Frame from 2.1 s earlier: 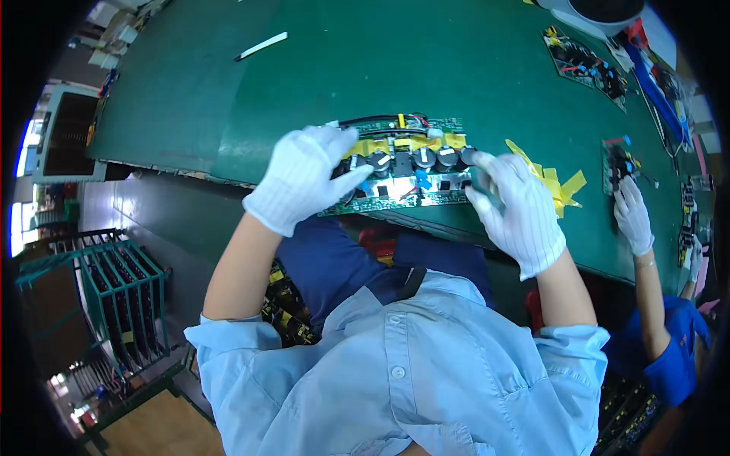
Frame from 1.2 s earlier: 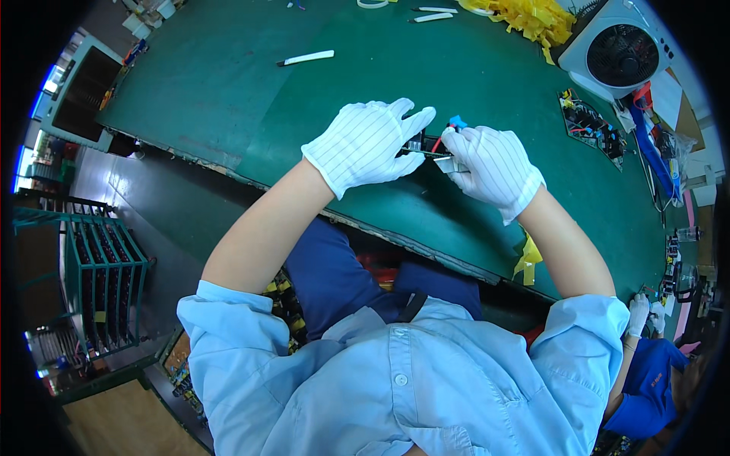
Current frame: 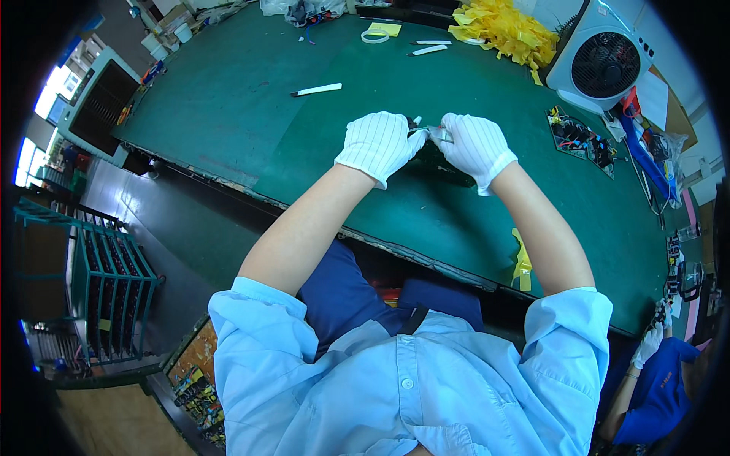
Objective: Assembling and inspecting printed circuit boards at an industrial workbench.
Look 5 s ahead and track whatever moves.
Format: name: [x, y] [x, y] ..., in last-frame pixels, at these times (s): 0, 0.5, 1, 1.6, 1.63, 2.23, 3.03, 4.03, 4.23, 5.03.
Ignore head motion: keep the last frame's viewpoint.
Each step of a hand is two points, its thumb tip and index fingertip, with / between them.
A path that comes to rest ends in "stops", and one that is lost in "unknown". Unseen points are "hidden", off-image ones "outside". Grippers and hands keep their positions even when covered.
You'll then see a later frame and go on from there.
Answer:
small circuit board with capacitors and black cable: [447, 160] [463, 133] [443, 205] [439, 220] [439, 222] [435, 231] [435, 230] [435, 226] [434, 225] [442, 220]
small circuit board with capacitors and black cable: [408, 128] [418, 106] [350, 145] [343, 150] stops
small metal blade: [439, 135] hidden hidden [464, 242] [461, 244] [452, 252] [452, 248] hidden hidden hidden
strip of yellow tape: hidden hidden hidden [456, 223] [456, 224] [454, 226] [452, 225] [442, 212] [440, 209] [503, 226]
left hand: [423, 132]/[402, 131] [427, 87]/[399, 100] [360, 178]/[348, 138] [441, 240]/[444, 220] [439, 242]/[440, 224] [440, 251]/[443, 223] [442, 249]/[440, 221] [435, 206]/[447, 191] [429, 204]/[441, 183] [430, 222]/[423, 185]
right hand: [435, 132]/[447, 134] [462, 93]/[479, 103] [401, 241]/[422, 228] [470, 258]/[477, 247] [466, 258]/[474, 248] [459, 267]/[463, 257] [455, 262]/[461, 259] [459, 223]/[448, 205] [464, 229]/[450, 211] [528, 253]/[516, 235]

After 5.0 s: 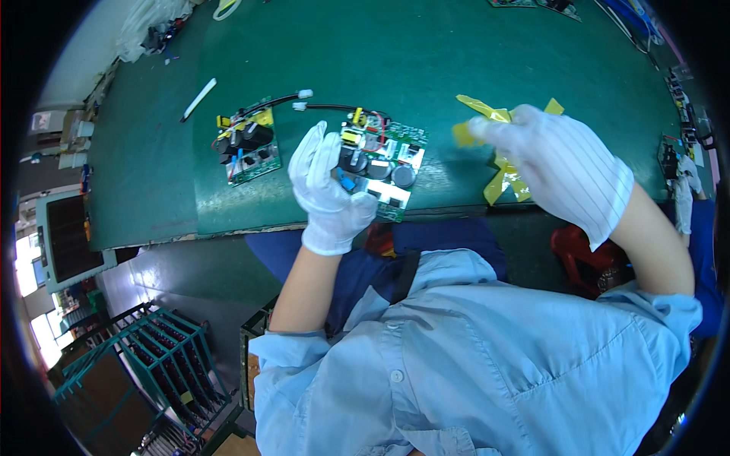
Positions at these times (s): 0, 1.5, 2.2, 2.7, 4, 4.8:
small circuit board with capacitors and black cable: [382, 165] [596, 88] stops
small circuit board with capacitors and black cable: [248, 144] [248, 144] [272, 141] [354, 183] [356, 179] [341, 171]
small metal blade: hidden [542, 255] [396, 198] [406, 172] [381, 165] hidden
strip of yellow tape: [261, 117] [261, 117] [282, 114] hidden [364, 151] [349, 153]
left hand: [369, 175]/[335, 140] [583, 67]/[572, 39] [267, 137]/[265, 121] [364, 170]/[372, 138] [350, 152]/[362, 124] [319, 139]/[297, 99]
right hand: [514, 156]/[488, 138] [519, 254]/[548, 208] [409, 209]/[400, 190] [424, 182]/[414, 161] [402, 176]/[388, 148] [396, 159]/[365, 150]

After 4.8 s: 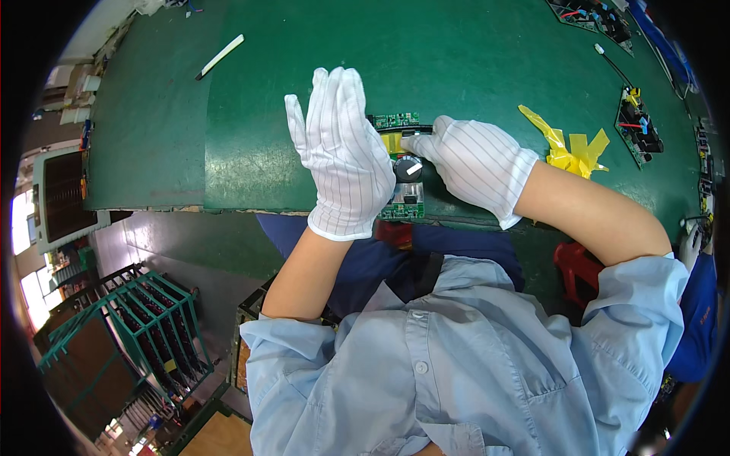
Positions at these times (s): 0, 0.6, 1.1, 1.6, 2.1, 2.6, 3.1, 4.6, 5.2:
small circuit board with capacitors and black cable: [395, 168] [401, 184] [401, 185] [404, 187] [406, 185] [400, 188] [393, 147] hidden hidden
small metal blade: hidden hidden hidden hidden hidden hidden [569, 229] hidden [273, 336]
strip of yellow tape: [392, 142] [400, 157] [407, 164] [401, 162] [408, 168] [580, 172] hidden hidden hidden
green rack cart with wooden top: hidden [258, 345] [258, 345] [258, 345] [258, 345] [258, 345] [258, 345] [258, 345] [313, 399]
left hand: [365, 123]/[351, 73] [380, 163]/[347, 115] [382, 161]/[343, 117] [391, 167]/[338, 115] [401, 171]/[346, 112] [365, 197]/[383, 166] [343, 155]/[335, 127] [332, 361]/[309, 373] [415, 382]/[422, 361]
right hand: [441, 159]/[408, 142] [454, 169]/[427, 158] [456, 172]/[429, 172] [442, 183]/[418, 179] [468, 190]/[444, 186] [601, 211]/[587, 173] [563, 239]/[575, 191] [264, 293]/[254, 266] [275, 337]/[271, 330]

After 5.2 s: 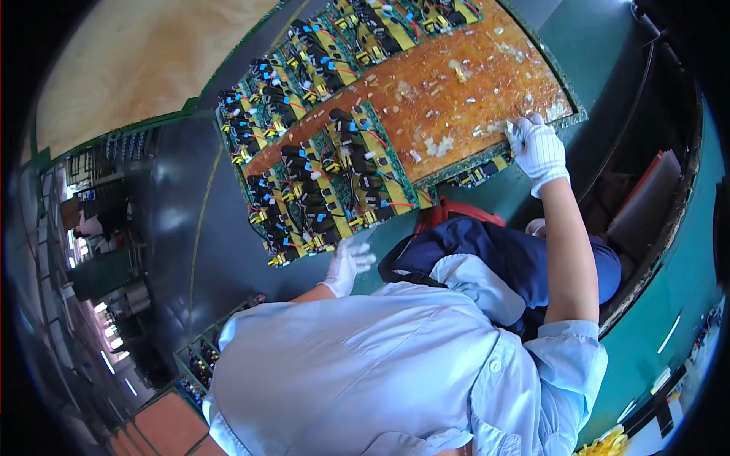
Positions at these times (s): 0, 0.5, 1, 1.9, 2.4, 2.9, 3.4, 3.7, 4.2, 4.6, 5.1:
small metal blade: [510, 128] [512, 151] [510, 140] [510, 133] [524, 149] [584, 274] [601, 372] [603, 368] [561, 365] [520, 360] hidden
green rack cart with wooden top: [388, 108] [401, 108] [398, 114] [393, 119] [396, 120] [416, 74] stops
red plastic stool: [459, 217] [459, 217] [459, 217] [459, 217] [459, 217] [468, 257] [479, 273] [473, 252] [497, 268] [517, 259] [517, 259]
left hand: [342, 235]/[359, 241] [338, 232]/[342, 224] [333, 230]/[336, 221] [327, 219]/[332, 210] [331, 213]/[341, 204] [458, 251]/[455, 248] [445, 281]/[441, 275] [439, 271]/[437, 264] [526, 245]/[513, 237] [536, 281]/[540, 259] [562, 285]/[563, 265]
right hand: [511, 133]/[518, 132] [504, 159]/[518, 141] [503, 152]/[514, 133] [499, 150]/[513, 128] [516, 157]/[530, 140] [634, 340]/[643, 350] [598, 361]/[613, 358] [601, 356]/[614, 354] [620, 347]/[627, 347] [524, 351]/[527, 354] [490, 357]/[490, 356]

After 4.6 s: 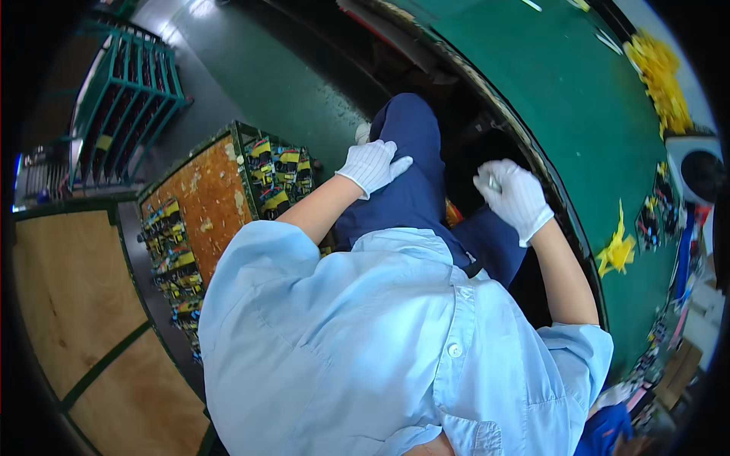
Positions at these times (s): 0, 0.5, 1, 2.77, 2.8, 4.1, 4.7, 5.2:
small metal blade: [492, 182] hidden hidden hidden hidden [525, 160] [524, 155] [539, 134]
large green circuit board panel with capacitors: hidden hidden hidden [145, 239] [145, 236] [521, 104] [513, 105] [514, 108]
left hand: [407, 159]/[386, 152] [415, 125]/[395, 124] [423, 140]/[411, 117] [128, 241]/[137, 239] [127, 237]/[134, 234] [503, 92]/[511, 102] [492, 94]/[500, 102] [492, 96]/[506, 108]
right hand: [478, 179]/[488, 172] [517, 205]/[518, 204] [502, 189]/[500, 188] [387, 190]/[382, 198] [391, 186]/[386, 195] [521, 178]/[535, 164] [523, 173]/[533, 154] [541, 149]/[548, 126]

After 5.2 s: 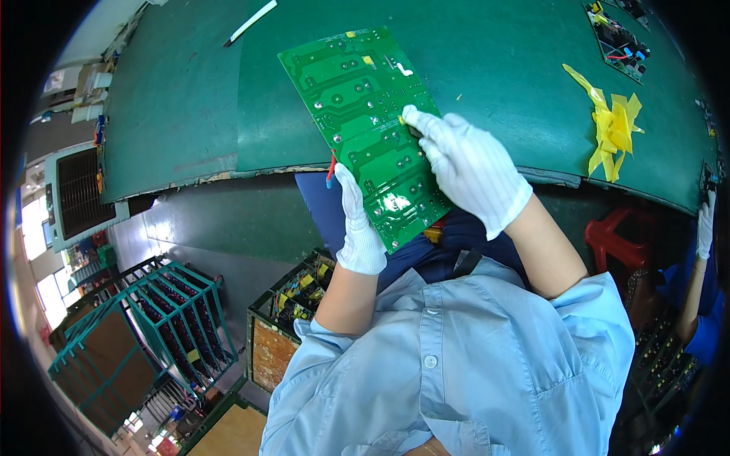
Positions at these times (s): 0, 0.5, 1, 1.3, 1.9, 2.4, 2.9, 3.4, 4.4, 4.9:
small metal blade: [414, 132] [411, 131] [384, 69] [385, 75] [375, 60] [368, 48] hidden hidden [555, 192] [486, 141]
large green circuit board panel with capacitors: [371, 135] [368, 134] [383, 135] [382, 136] [384, 135] [385, 137] [387, 133] [365, 126] [407, 118] [385, 124]
left hand: [336, 168]/[369, 135] [332, 166]/[373, 136] [339, 164]/[387, 138] [340, 164]/[391, 141] [342, 163]/[388, 140] [345, 163]/[392, 144] [347, 160]/[395, 137] [297, 158]/[342, 123] [361, 134]/[387, 92] [381, 131]/[402, 80]
right hand: [432, 143]/[414, 109] [430, 146]/[413, 108] [400, 79]/[384, 57] [400, 85]/[388, 54] [399, 34]/[379, 21] [381, 54]/[365, 26] [377, 39]/[363, 23] [563, 150]/[561, 118] [555, 201]/[572, 164] [494, 149]/[496, 139]

